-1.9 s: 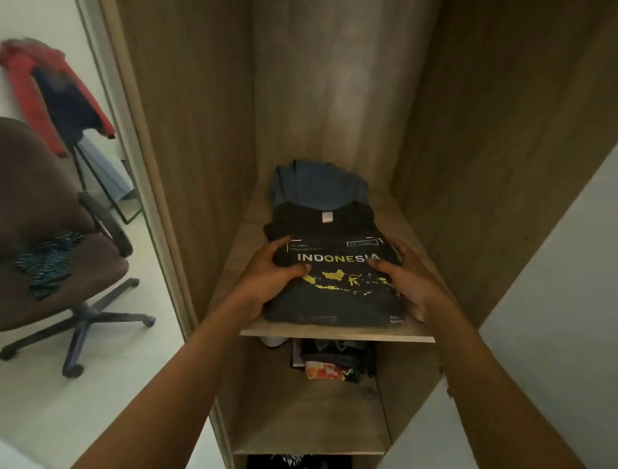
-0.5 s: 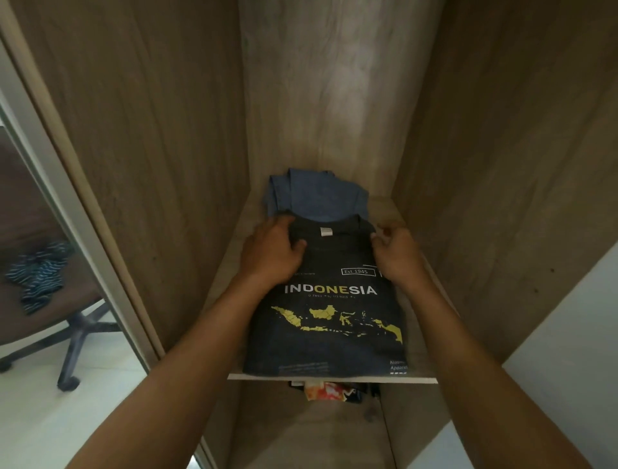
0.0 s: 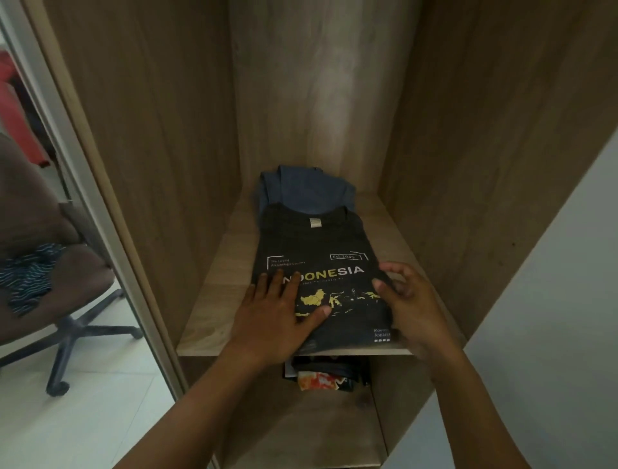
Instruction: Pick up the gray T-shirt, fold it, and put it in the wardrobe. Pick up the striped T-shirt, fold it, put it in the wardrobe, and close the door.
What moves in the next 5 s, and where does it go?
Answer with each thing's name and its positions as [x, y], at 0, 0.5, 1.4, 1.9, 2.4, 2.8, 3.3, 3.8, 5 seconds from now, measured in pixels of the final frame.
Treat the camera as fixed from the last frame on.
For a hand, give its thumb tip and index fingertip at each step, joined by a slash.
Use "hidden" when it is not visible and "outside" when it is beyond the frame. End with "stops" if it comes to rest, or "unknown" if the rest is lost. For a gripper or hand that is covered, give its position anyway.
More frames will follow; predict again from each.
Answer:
left hand: [326, 304]/[298, 268] [328, 307]/[298, 267] [308, 307]/[288, 272] [308, 297]/[295, 267] [298, 326]/[296, 302] [305, 342]/[297, 310] outside unknown
right hand: [371, 282]/[375, 267] [371, 348]/[376, 289] [361, 306]/[373, 285] [324, 298]/[337, 268] [337, 318]/[344, 299] [343, 332]/[345, 310] outside unknown

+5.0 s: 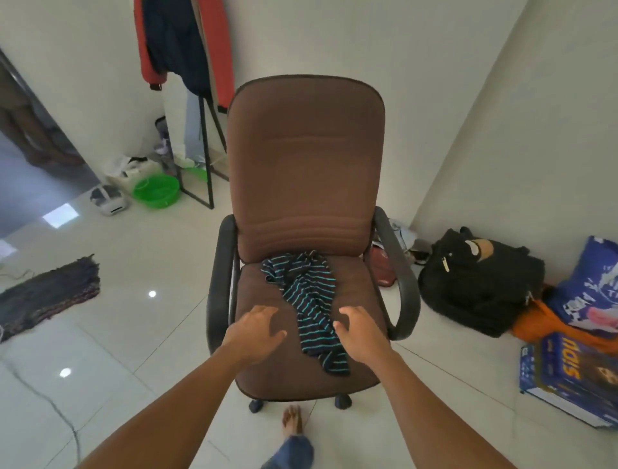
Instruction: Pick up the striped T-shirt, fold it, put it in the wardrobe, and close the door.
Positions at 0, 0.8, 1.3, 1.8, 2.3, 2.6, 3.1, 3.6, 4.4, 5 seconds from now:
black and teal striped T-shirt: [309, 300] [309, 300] [305, 288] [308, 276] [321, 275] [356, 260] [466, 199] [499, 129] [581, 43] [518, 24]
left hand: [286, 330]/[276, 306] [293, 287]/[290, 277] [287, 274]/[288, 270] [299, 258]/[294, 251] [307, 247]/[308, 231] [349, 222]/[356, 201] [457, 122]/[448, 120] [493, 18]/[471, 25] outside outside
right hand: [334, 320]/[340, 306] [312, 274]/[312, 269] [308, 270]/[307, 258] [303, 241]/[309, 236] [335, 238]/[320, 231] [380, 202]/[367, 192] [516, 64]/[495, 66] outside outside outside

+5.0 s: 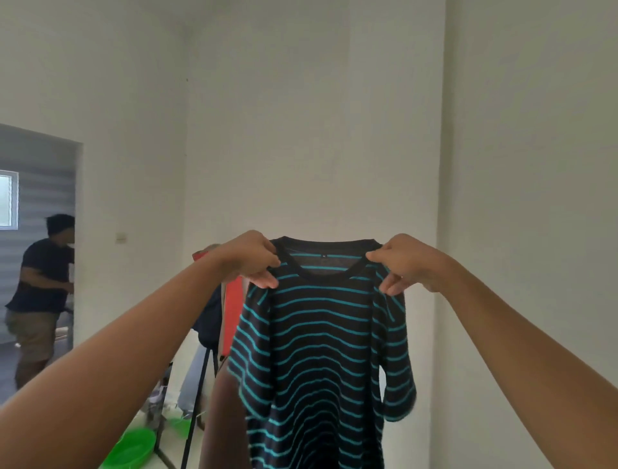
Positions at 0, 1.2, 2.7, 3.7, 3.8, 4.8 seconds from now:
black and teal striped T-shirt: [322, 356] [315, 307] [278, 422] outside outside outside
left hand: [275, 264]/[280, 261] [275, 211]/[265, 201] [262, 339]/[271, 335] outside outside outside
right hand: [366, 254]/[374, 266] [362, 212]/[371, 211] [317, 327]/[301, 340] outside outside outside

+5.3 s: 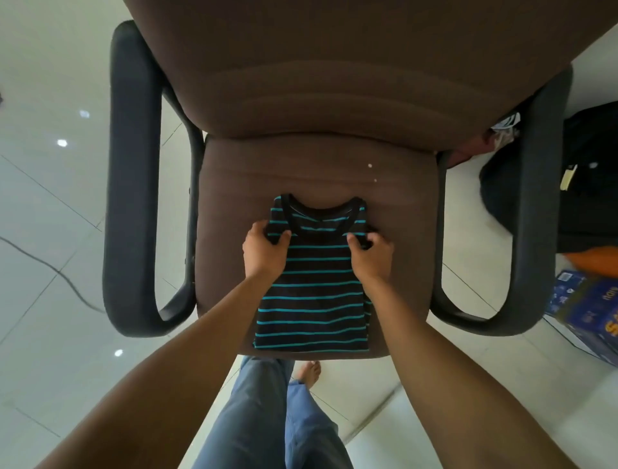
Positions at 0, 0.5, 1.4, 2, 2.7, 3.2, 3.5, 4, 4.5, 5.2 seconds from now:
black and teal striped T-shirt: [315, 278] [320, 277] [323, 276] [325, 288] [334, 316] outside outside outside outside hidden
left hand: [287, 230]/[273, 224] [294, 227]/[288, 226] [276, 319]/[271, 320] [285, 321]/[272, 312] [300, 303]/[300, 284] outside outside outside outside unknown
right hand: [350, 232]/[363, 235] [367, 231]/[368, 235] [368, 320]/[369, 321] [362, 316]/[374, 303] [364, 314]/[372, 300] outside outside outside outside unknown

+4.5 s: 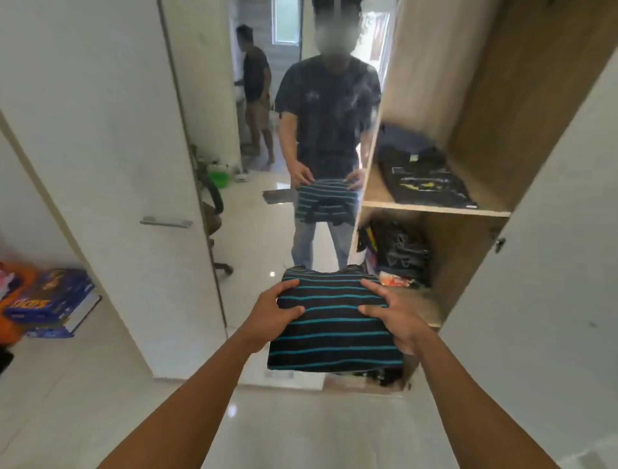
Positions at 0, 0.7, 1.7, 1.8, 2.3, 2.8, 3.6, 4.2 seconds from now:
black and teal striped T-shirt: [331, 320] [480, 208] [427, 170] [432, 167] [433, 176] [418, 186] [423, 177] [422, 178]
left hand: [303, 306]/[298, 280] [453, 192]/[440, 166] [408, 174]/[391, 162] [408, 172]/[399, 158] [428, 177]/[417, 165] [416, 169]/[404, 156] [430, 180]/[413, 170] [426, 186]/[410, 179]
right hand: [358, 308]/[358, 283] [520, 185]/[515, 164] [451, 172]/[453, 159] [457, 169]/[459, 153] [445, 174]/[448, 162] [425, 159]/[427, 151] [436, 180]/[437, 175] [442, 183]/[440, 186]

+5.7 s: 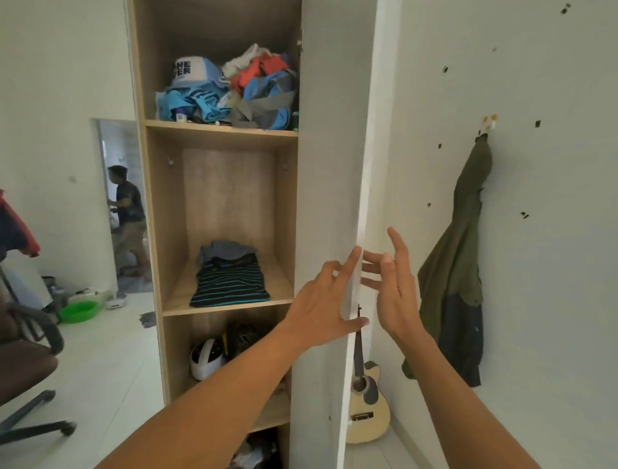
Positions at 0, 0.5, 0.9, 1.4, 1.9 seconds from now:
white wardrobe door: [330, 232] [252, 236] [241, 254] [240, 279] [237, 280]
left hand: [373, 318]/[357, 246] [222, 300]/[190, 240] [194, 310]/[173, 262] [198, 327]/[188, 283] [199, 324]/[188, 279]
right hand: [382, 252]/[385, 229] [234, 272]/[248, 240] [228, 305]/[244, 264] [233, 335]/[245, 288] [233, 332]/[244, 286]

